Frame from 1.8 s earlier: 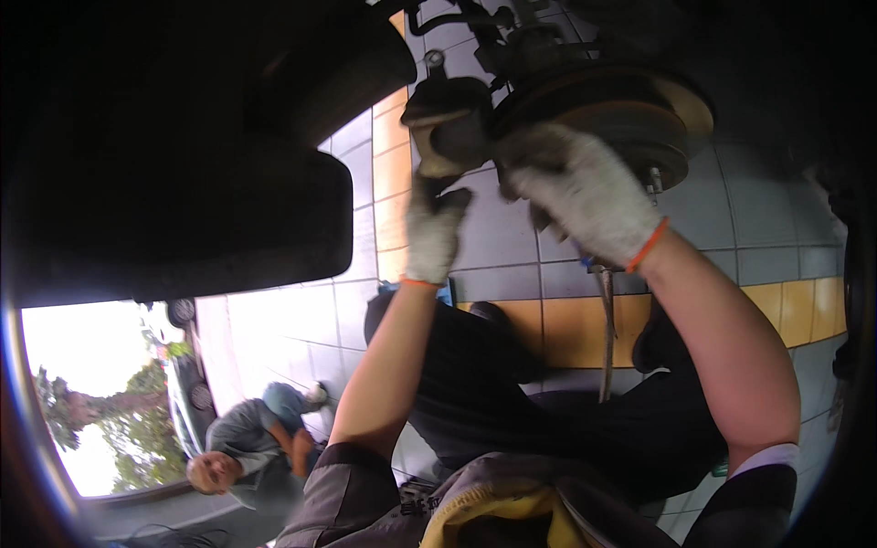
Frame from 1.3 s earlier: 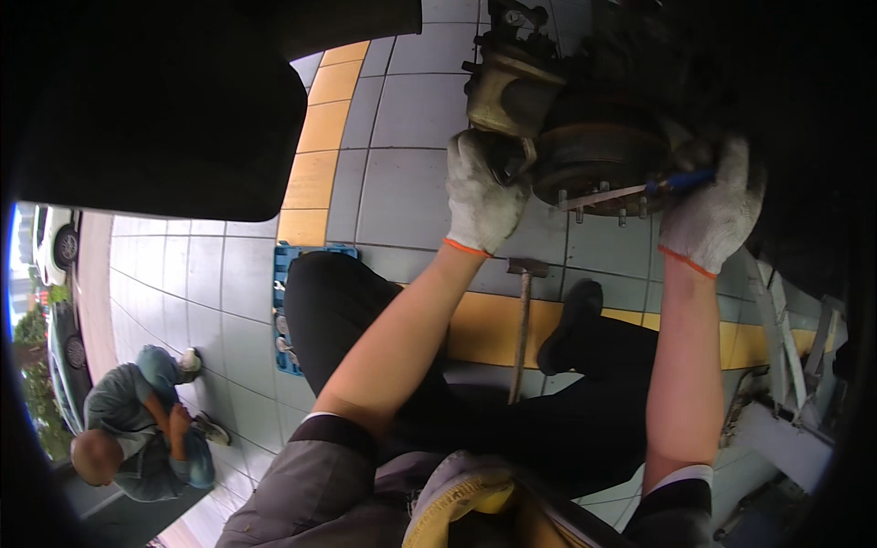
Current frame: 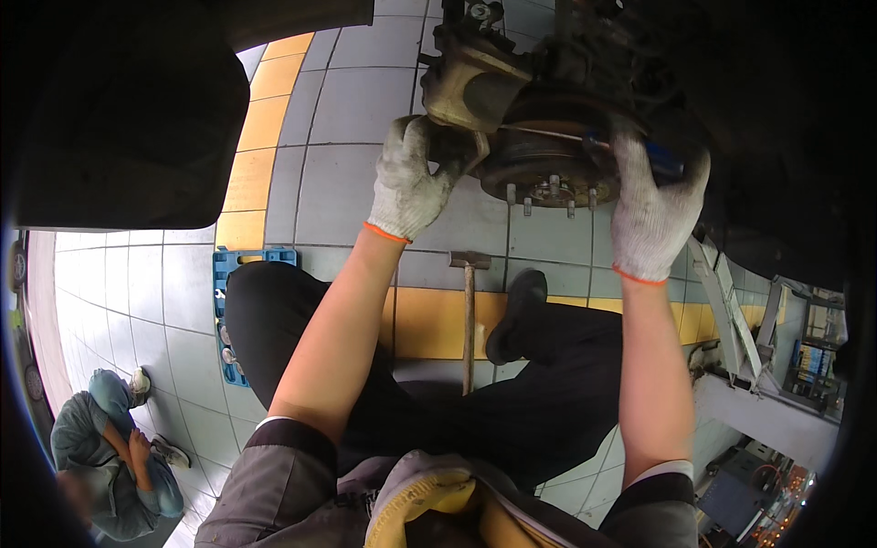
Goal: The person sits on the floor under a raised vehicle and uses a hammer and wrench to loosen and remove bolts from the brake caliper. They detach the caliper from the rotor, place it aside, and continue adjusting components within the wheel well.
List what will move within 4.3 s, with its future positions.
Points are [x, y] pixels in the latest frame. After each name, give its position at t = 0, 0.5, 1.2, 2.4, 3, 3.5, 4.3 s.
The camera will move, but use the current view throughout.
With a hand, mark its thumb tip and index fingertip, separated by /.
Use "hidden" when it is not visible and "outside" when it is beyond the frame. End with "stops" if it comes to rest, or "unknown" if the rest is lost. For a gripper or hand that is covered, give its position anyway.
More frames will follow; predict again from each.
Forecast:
blue-handled screwdriver: [592, 141] [566, 147] [537, 141] [583, 195] [509, 256] hidden hidden
worn brake pad: [452, 142] [452, 142] [451, 147] [452, 143] [372, 205] [435, 225] [388, 196]
left hand: [454, 156]/[439, 129] [458, 165]/[446, 138] [448, 159]/[434, 123] [457, 149]/[461, 129] [371, 204]/[378, 187] [432, 237]/[436, 212] [338, 180]/[389, 136]
right hand: [616, 139]/[653, 145] [547, 148]/[568, 125] [560, 157]/[565, 139] [608, 203]/[619, 197] [514, 248]/[513, 221] [438, 248]/[450, 203] [436, 247]/[434, 195]

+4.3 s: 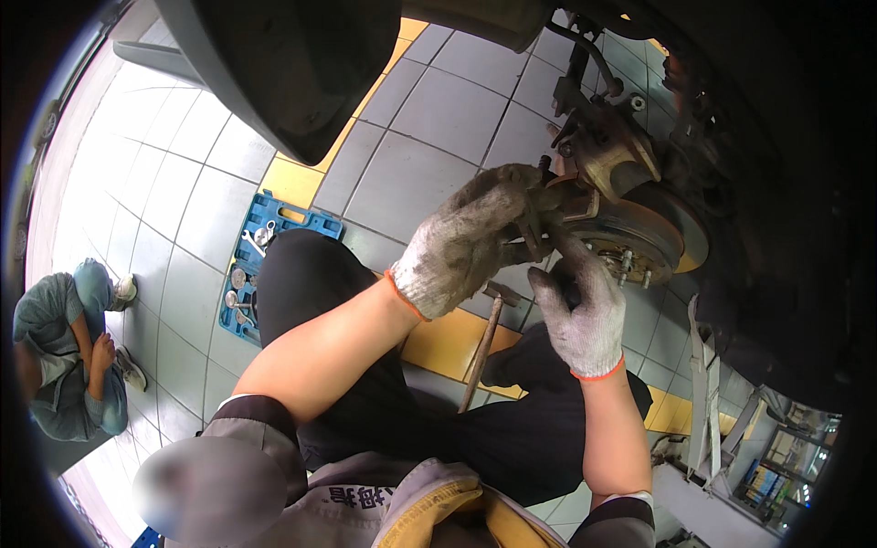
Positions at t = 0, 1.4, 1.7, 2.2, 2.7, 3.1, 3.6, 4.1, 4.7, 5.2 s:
rusty metal brake caliper: [608, 148] [608, 148] [608, 148] [608, 148] [608, 148] [608, 148] [608, 148] [608, 148] [608, 148] [573, 135]
blue-handled screwdriver: hidden hidden hidden hidden hidden hidden hidden hidden [669, 278] [698, 173]
worn brake pad: [534, 222] [560, 255] [559, 258] [549, 281] [240, 256] [297, 265] [326, 193] stops
left hand: [508, 191]/[542, 171] [523, 259]/[550, 224] [525, 271]/[549, 225] [521, 286]/[539, 241] [221, 277]/[230, 258] [296, 264]/[298, 268] [321, 197]/[323, 196] [330, 250]/[329, 249] [532, 238]/[521, 177] [573, 149]/[583, 162]
right hand: [534, 277]/[554, 234] [588, 277]/[603, 243] [591, 277]/[610, 243] [557, 300]/[557, 264] [569, 279]/[574, 244] [548, 285]/[547, 273] [542, 307]/[542, 293] [539, 274]/[540, 268] [748, 227]/[735, 224] [744, 164]/[760, 162]

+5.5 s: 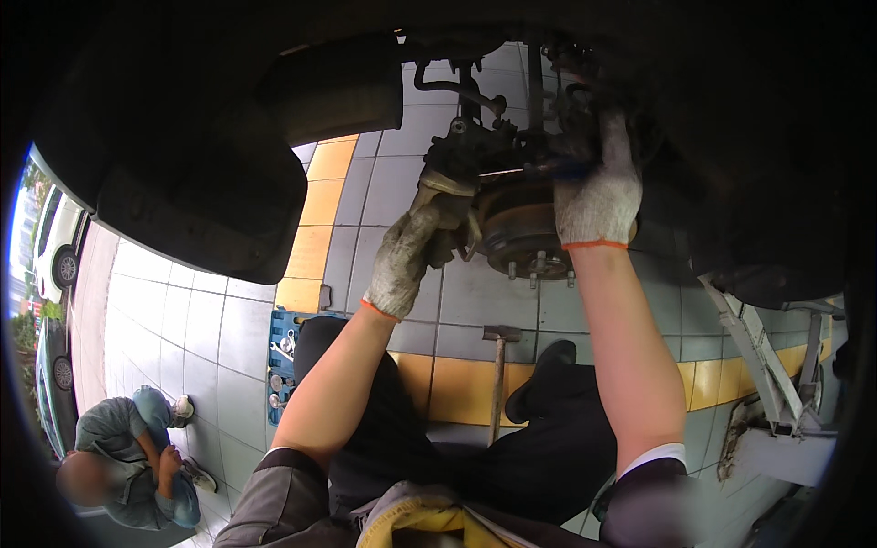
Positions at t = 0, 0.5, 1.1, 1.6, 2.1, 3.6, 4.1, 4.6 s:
rusty metal brake caliper: [451, 178] [440, 183] [397, 143] [398, 144] [409, 151] [504, 163] [536, 166] [564, 158]
blue-handled screwdriver: [537, 169] [527, 191] [553, 166] [546, 185] [561, 177] [443, 79] [479, 103] [514, 116]
left hand: [425, 209]/[450, 221] [470, 220]/[435, 174] [440, 180]/[441, 154] [432, 184]/[415, 143] [458, 197]/[446, 149] [483, 192]/[446, 170] [492, 195]/[446, 170] [506, 206]/[453, 146]
right hand: [599, 122]/[595, 108] [593, 154]/[592, 134] [586, 162]/[578, 156] [562, 191]/[556, 182] [592, 193]/[587, 173] [384, 1]/outside [409, 63]/[402, 50] [445, 65]/[446, 57]

